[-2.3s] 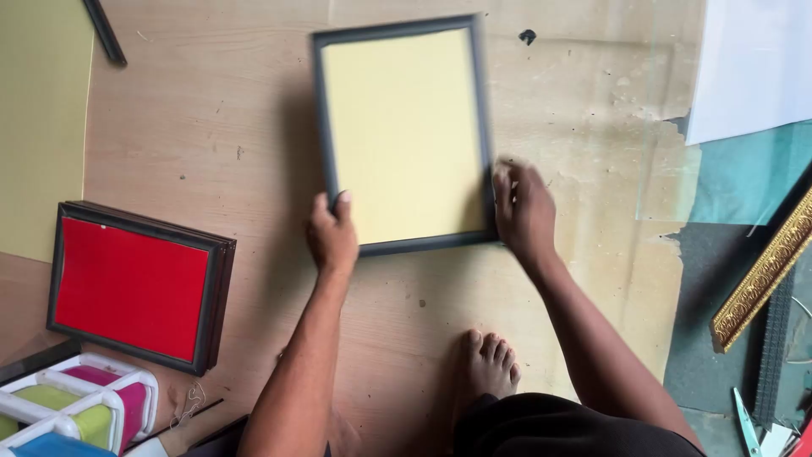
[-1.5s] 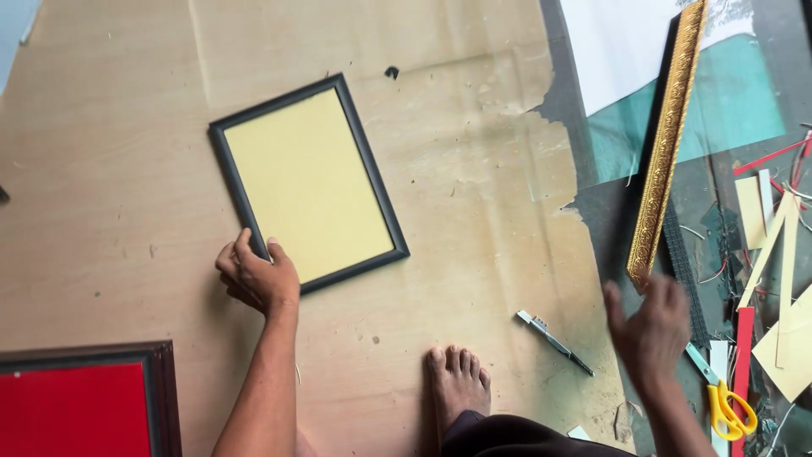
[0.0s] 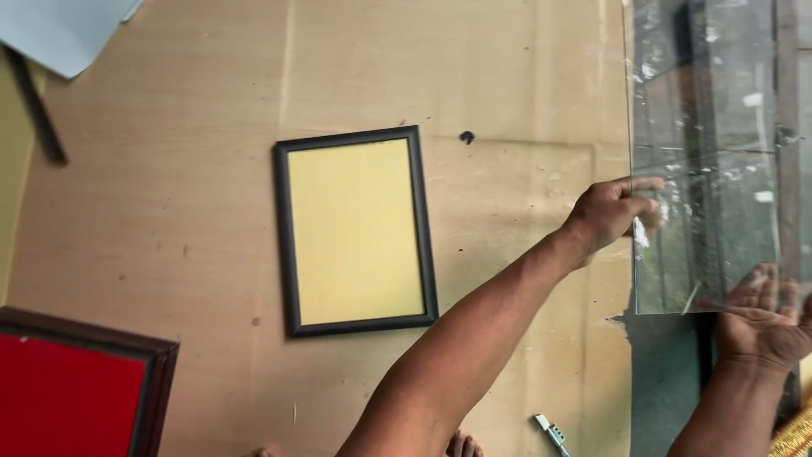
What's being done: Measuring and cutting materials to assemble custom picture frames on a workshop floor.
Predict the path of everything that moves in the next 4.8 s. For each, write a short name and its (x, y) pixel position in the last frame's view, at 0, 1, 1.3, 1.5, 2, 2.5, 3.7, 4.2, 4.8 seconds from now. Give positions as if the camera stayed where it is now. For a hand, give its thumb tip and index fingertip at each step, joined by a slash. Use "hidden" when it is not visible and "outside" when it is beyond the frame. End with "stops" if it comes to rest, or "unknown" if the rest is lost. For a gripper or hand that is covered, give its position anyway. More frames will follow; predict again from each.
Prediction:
clear glass sheet: (723, 152) (448, 201) (438, 195) (445, 198) (428, 219) (417, 228) (432, 205) (422, 201) (434, 195)
left hand: (653, 206)/(664, 186) (322, 294)/(343, 272) (316, 272)/(317, 275) (318, 257)/(300, 253) (322, 268)/(295, 260) (319, 266)/(293, 262) (323, 268)/(300, 263) (323, 262)/(299, 259) (333, 254)/(308, 254)
right hand: (811, 292)/(789, 278) (554, 323)/(582, 277) (514, 329)/(541, 294) (512, 330)/(522, 309) (504, 345)/(499, 344) (503, 345)/(499, 345) (499, 353)/(496, 362) (500, 347)/(498, 354) (508, 340)/(503, 347)

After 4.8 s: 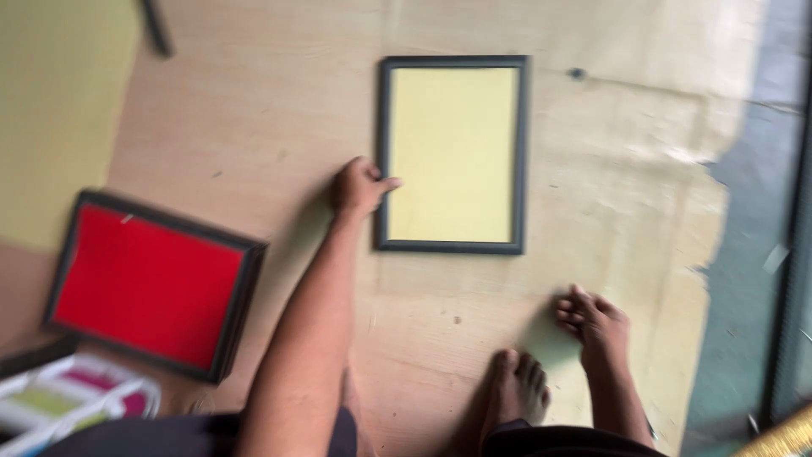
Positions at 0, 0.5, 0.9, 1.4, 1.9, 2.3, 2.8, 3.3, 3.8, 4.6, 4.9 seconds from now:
clear glass sheet: (539, 133) (525, 124) (521, 135) (516, 156) (526, 158) (541, 159) (594, 173) (541, 187) (543, 191) (525, 174) (521, 175)
dark picture frame with white backing: hidden outside outside hidden hidden hidden (781, 239) (661, 202) stops
left hand: (401, 186)/(373, 182) (369, 184)/(355, 179) unknown
right hand: (579, 293)/(570, 299) (788, 399)/(767, 400) outside (500, 432)/(500, 395) (477, 439)/(482, 393) (467, 445)/(479, 387) (693, 325)/(679, 300) (635, 325)/(659, 307) (707, 320)/(719, 306) (660, 253)/(688, 230) (654, 266)/(680, 244)

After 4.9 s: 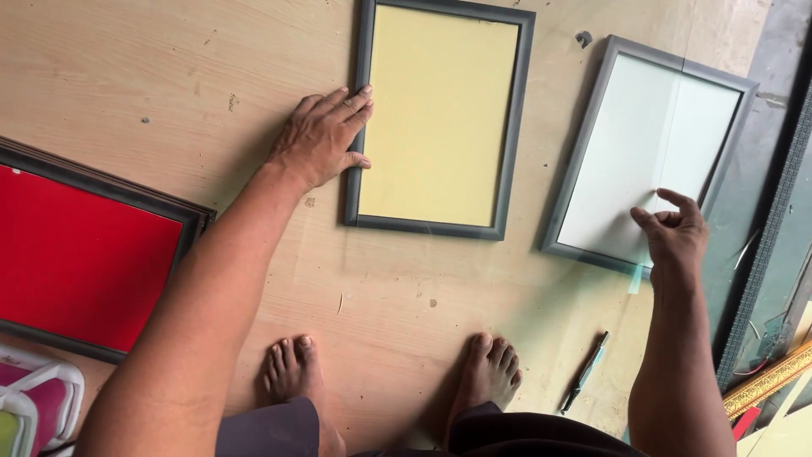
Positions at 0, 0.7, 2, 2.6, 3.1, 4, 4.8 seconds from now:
clear glass sheet: (518, 121) (503, 124) (521, 118) (521, 125) (495, 118) stops
long black moulding strip: (774, 222) (774, 222) (774, 222) (774, 222) (774, 222) (779, 310) (704, 196)
left hand: (369, 168)/(370, 104) (362, 168)/(363, 106) (362, 175)/(365, 107) (367, 173)/(371, 108) (351, 152)/(352, 95) (346, 169)/(356, 99) (347, 172)/(359, 101)
right hand: (632, 216)/(657, 196) (625, 212)/(652, 194) (632, 214)/(660, 194) (631, 218)/(656, 200) (751, 381)/(792, 384) (707, 349)/(726, 356) (580, 275)/(603, 265)

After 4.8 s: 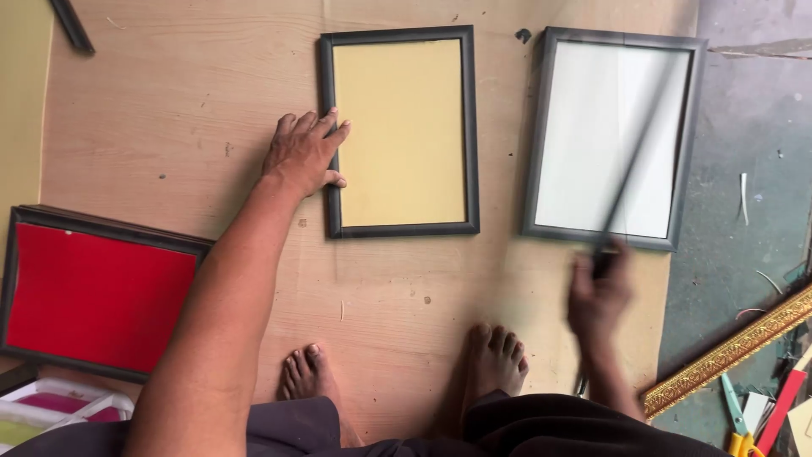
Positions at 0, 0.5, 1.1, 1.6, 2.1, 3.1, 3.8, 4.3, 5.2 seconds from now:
long black moulding strip: (643, 140) (461, 112) (571, 126) (571, 126) (571, 126) (572, 137) (561, 138) (564, 125) (554, 105)
pen-shaped glass cutter: (582, 378) (582, 378) (629, 335) (615, 326) (595, 318) (549, 301) (537, 314) (537, 313) (526, 316)
left hand: (346, 189)/(348, 125) (346, 188)/(348, 124) (350, 178)/(352, 117) (334, 151)/(335, 89) (458, 56)/(421, 48) (523, 144)/(525, 40) (519, 148)/(522, 44) (523, 147)/(521, 43) (516, 149)/(515, 42)
right hand: (584, 252)/(605, 239) (455, 251)/(483, 222) (596, 313)/(612, 300) (611, 316)/(620, 317) outside/(804, 361) (535, 281)/(544, 280) (520, 295)/(531, 294) (521, 294)/(530, 291) (509, 294)/(518, 291)

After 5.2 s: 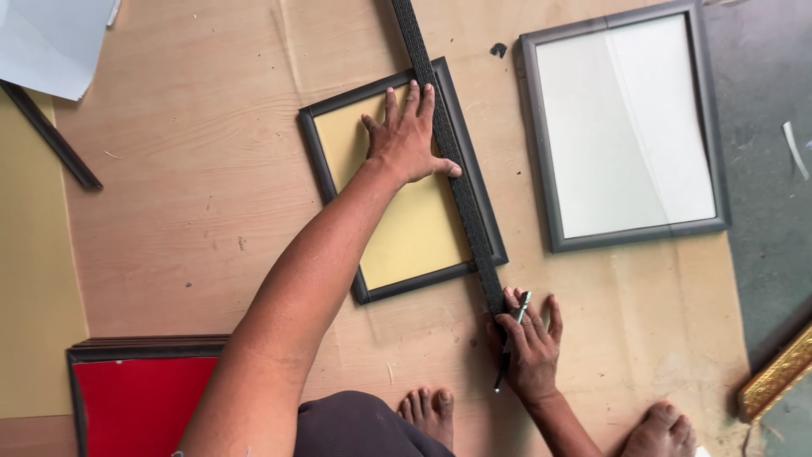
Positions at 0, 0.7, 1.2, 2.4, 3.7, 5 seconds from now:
long black moulding strip: (447, 140) (448, 160) (441, 148) (448, 162) (448, 159) (453, 174)
pen-shaped glass cutter: (513, 340) (511, 347) (511, 343) (509, 341) (509, 344) (551, 319)
left hand: (459, 176)/(426, 81) (458, 181)/(427, 89) (458, 177)/(426, 91) (455, 191)/(424, 100) (455, 195)/(425, 101) (458, 205)/(428, 105)
right hand: (493, 320)/(500, 315) (491, 330)/(498, 324) (493, 325)/(498, 320) (490, 324)/(497, 320) (489, 326)/(496, 322) (541, 295)/(536, 286)

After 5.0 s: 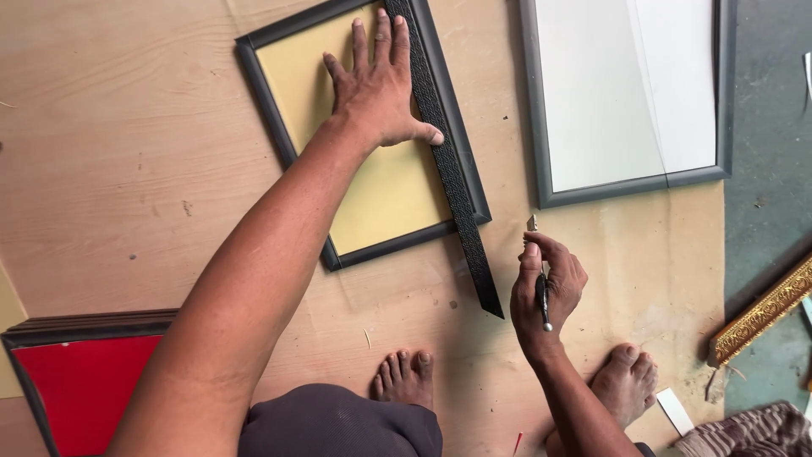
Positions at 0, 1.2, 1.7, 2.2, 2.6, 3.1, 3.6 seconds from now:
long black moulding strip: (431, 114) (420, 78) (410, 35) (396, 22) (401, 30) (422, 74) (443, 104)
pen-shaped glass cutter: (539, 273) (476, 176) outside outside outside (486, 157) (540, 323)
left hand: (437, 147)/(396, 18) (434, 135)/(392, 3) (433, 129)/outside (430, 117)/outside (429, 117)/outside (440, 140)/(398, 4) (446, 138)/(407, 1)
right hand: (529, 248)/(524, 238) (464, 163)/(463, 144) outside outside outside (461, 139)/(465, 138) (525, 312)/(525, 290)

